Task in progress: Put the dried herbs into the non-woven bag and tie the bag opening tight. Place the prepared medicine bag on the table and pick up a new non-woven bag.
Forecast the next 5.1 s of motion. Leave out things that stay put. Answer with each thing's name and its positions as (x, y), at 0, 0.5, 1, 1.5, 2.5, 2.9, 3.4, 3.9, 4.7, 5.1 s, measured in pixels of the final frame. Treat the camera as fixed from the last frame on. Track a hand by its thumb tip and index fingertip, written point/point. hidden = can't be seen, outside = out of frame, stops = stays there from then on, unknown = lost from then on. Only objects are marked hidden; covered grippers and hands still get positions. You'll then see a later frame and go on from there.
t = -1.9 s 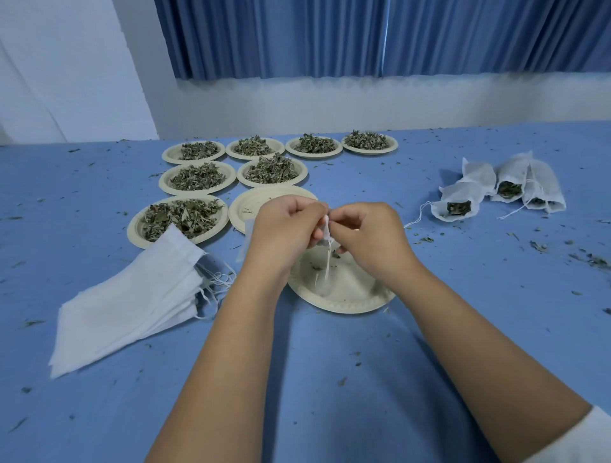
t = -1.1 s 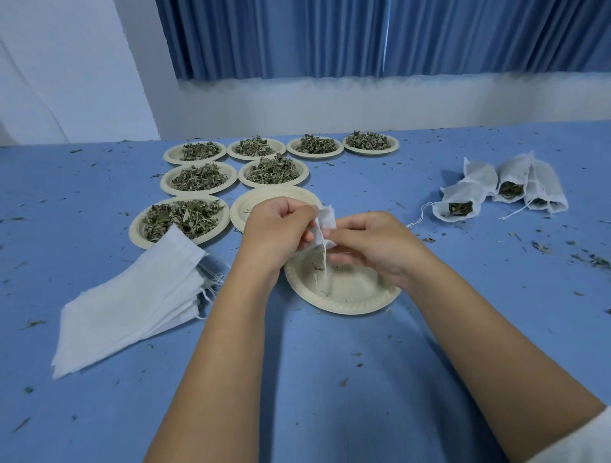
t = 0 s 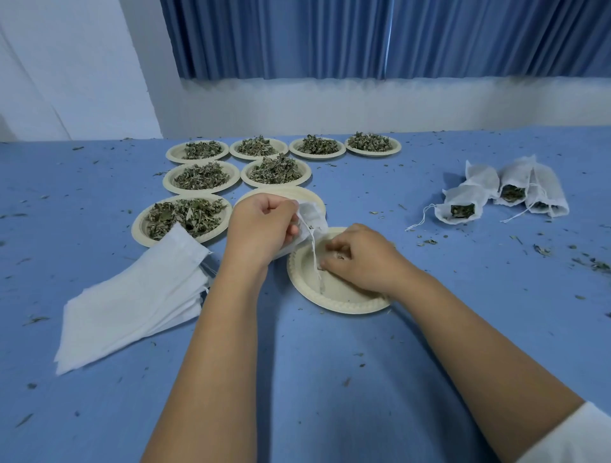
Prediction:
white non-woven drawstring bag: (305, 227) (309, 227) (309, 236) (314, 232) (315, 233) (316, 233) (313, 232) (326, 235) (333, 230) (337, 236)
left hand: (291, 204)/(297, 214) (293, 207)/(299, 215) (303, 208)/(307, 220) (304, 208)/(308, 221) (307, 211)/(309, 221) (306, 209)/(308, 220) (306, 208)/(310, 219) (322, 207)/(325, 216) (327, 208)/(330, 220) (331, 215)/(336, 222)
right hand: (322, 259)/(326, 255) (326, 258)/(311, 262) (320, 220)/(321, 212) (347, 216)/(345, 210) (345, 258)/(335, 260) (347, 218)/(349, 218) (322, 231)/(330, 221) (324, 240)/(318, 229) (332, 227)/(325, 224) (330, 238)/(333, 236)

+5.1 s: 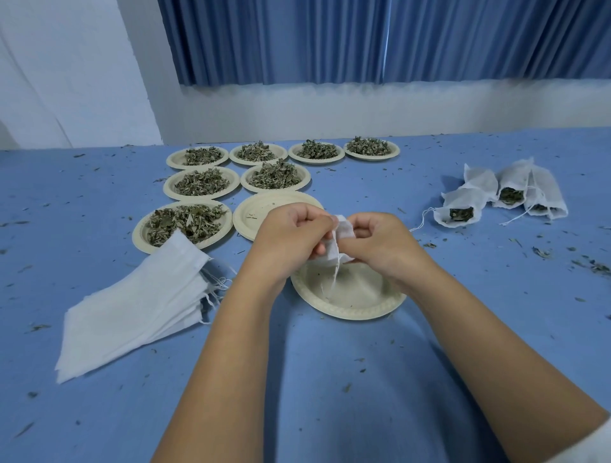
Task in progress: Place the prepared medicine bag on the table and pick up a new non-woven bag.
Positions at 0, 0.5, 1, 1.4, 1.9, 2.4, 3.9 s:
white non-woven drawstring bag: (336, 242) (343, 242) (362, 197) (398, 200) (422, 191) (418, 194) (417, 198)
nearly empty paper plate: (348, 281) (348, 281) (348, 281) (348, 281) (348, 281) (350, 277) (280, 214)
left hand: (330, 220)/(335, 227) (333, 214)/(336, 220) (374, 238)/(379, 219) (374, 228)/(370, 212) (367, 229)/(364, 214) (324, 231)/(330, 217) (255, 215)/(227, 216)
right hand: (330, 243)/(332, 241) (341, 213)/(332, 242) (371, 215)/(382, 217) (415, 212)/(421, 202) (414, 214)/(407, 216) (413, 217)/(400, 223) (331, 225)/(326, 213)

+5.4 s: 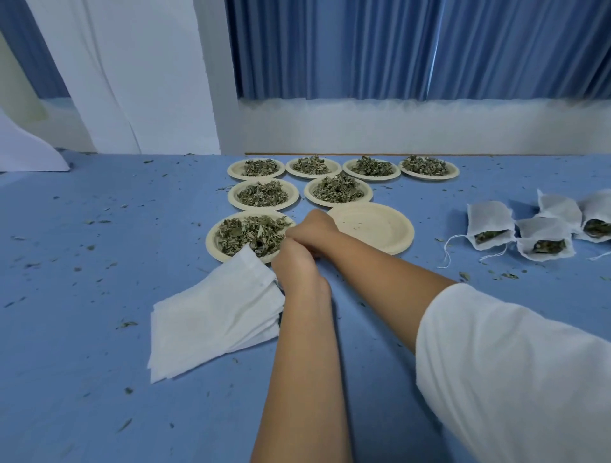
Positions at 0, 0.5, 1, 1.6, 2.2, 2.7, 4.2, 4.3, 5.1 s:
nearly empty paper plate: (370, 228) (370, 228) (370, 228) (370, 228) (372, 228) (313, 227) (279, 232) stops
empty paper plate stack: (402, 245) (402, 245) (402, 245) (402, 245) (381, 255) (292, 249) (264, 255) stops
paper plate of dried herbs: (250, 236) (272, 214) (375, 231) (408, 311) (401, 306) stops
white non-woven drawstring bag: (210, 310) (210, 310) (210, 310) (210, 310) (210, 310) (210, 310) (304, 197) (340, 197) (385, 208)
right hand: (290, 234)/(302, 234) (314, 220)/(315, 224) (416, 237)/(414, 241) (432, 279)/(421, 278) (415, 228)/(413, 227) (359, 223)/(359, 228) (325, 198)/(322, 201) (358, 199)/(353, 199) (386, 219)/(380, 227)

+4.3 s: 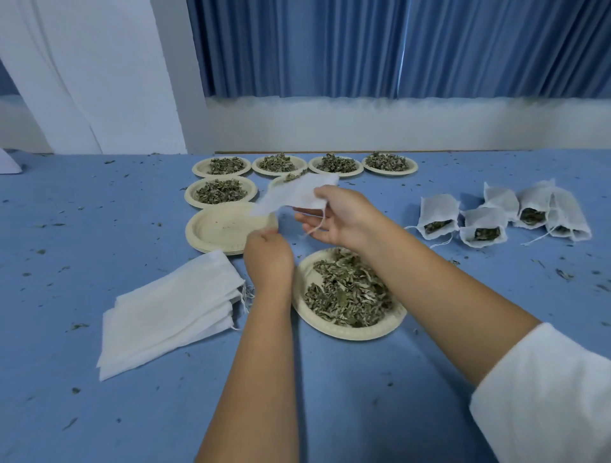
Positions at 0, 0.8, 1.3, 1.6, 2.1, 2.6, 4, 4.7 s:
white non-woven drawstring bag: (294, 193) (334, 202) (334, 203) (313, 197) (294, 220) (319, 245) (319, 235) (324, 243)
clump of dried herbs: hidden hidden hidden hidden hidden (341, 276) (344, 244) (344, 248)
left hand: (263, 236)/(272, 231) (332, 215)/(328, 216) (313, 217)/(319, 221) (292, 207)/(297, 213) (274, 217)/(272, 219) (303, 237)/(307, 232) (306, 229)/(307, 225) (317, 232)/(325, 235)
right hand: (311, 195)/(308, 195) (336, 213)/(329, 221) (341, 214)/(335, 217) (327, 215)/(320, 218) (310, 235)/(302, 239) (335, 289)/(326, 266) (347, 241)/(341, 232) (341, 249)/(333, 240)

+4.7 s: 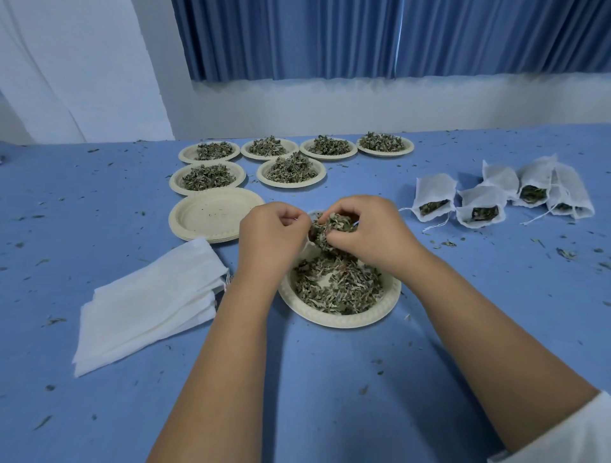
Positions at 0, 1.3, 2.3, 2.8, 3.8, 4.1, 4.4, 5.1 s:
white non-woven drawstring bag: (309, 227) (308, 243) (310, 244) (318, 242) (318, 242) (332, 249) (324, 242) (316, 232)
clump of dried herbs: (331, 232) (326, 234) (326, 237) (329, 236) (319, 234) (320, 235) (322, 237) (315, 224)
left hand: (303, 215)/(311, 218) (311, 216)/(316, 222) (310, 212)/(315, 216) (319, 214)/(325, 219) (308, 221)/(315, 223) (326, 226)/(330, 231) (314, 221)/(321, 225) (299, 212)/(309, 214)
right hand: (328, 233)/(319, 223) (311, 231)/(315, 228) (320, 224)/(324, 216) (318, 224)/(329, 212) (315, 246)/(315, 228) (324, 243)/(327, 236) (323, 233)/(317, 227) (332, 227)/(324, 219)

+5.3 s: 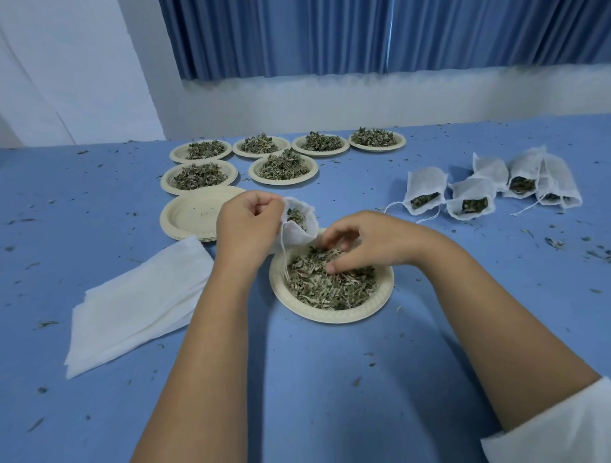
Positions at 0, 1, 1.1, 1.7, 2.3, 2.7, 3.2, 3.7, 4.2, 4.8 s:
white non-woven drawstring bag: (297, 223) (310, 229) (311, 233) (310, 244) (309, 241) (318, 238) (320, 232) (325, 233) (316, 230) (329, 242)
clump of dried herbs: (336, 256) (329, 194) (318, 202) (329, 232) (320, 231) (326, 236) (324, 224) (322, 222) (320, 220) hidden
left hand: (277, 202)/(287, 204) (298, 205)/(306, 209) (294, 206)/(306, 209) (310, 212)/(315, 217) (303, 213)/(308, 220) (313, 214)/(316, 222) (309, 210)/(310, 216) (318, 214)/(321, 218) (307, 207)/(311, 212) (332, 217)/(333, 226)
right hand: (325, 269)/(319, 249) (322, 191)/(324, 178) (312, 197)/(316, 183) (312, 241)/(310, 236) (313, 226)/(323, 215) (310, 227)/(312, 223) (321, 213)/(320, 216) (316, 232)/(323, 228) (316, 231)/(314, 235) (323, 243)/(323, 241)

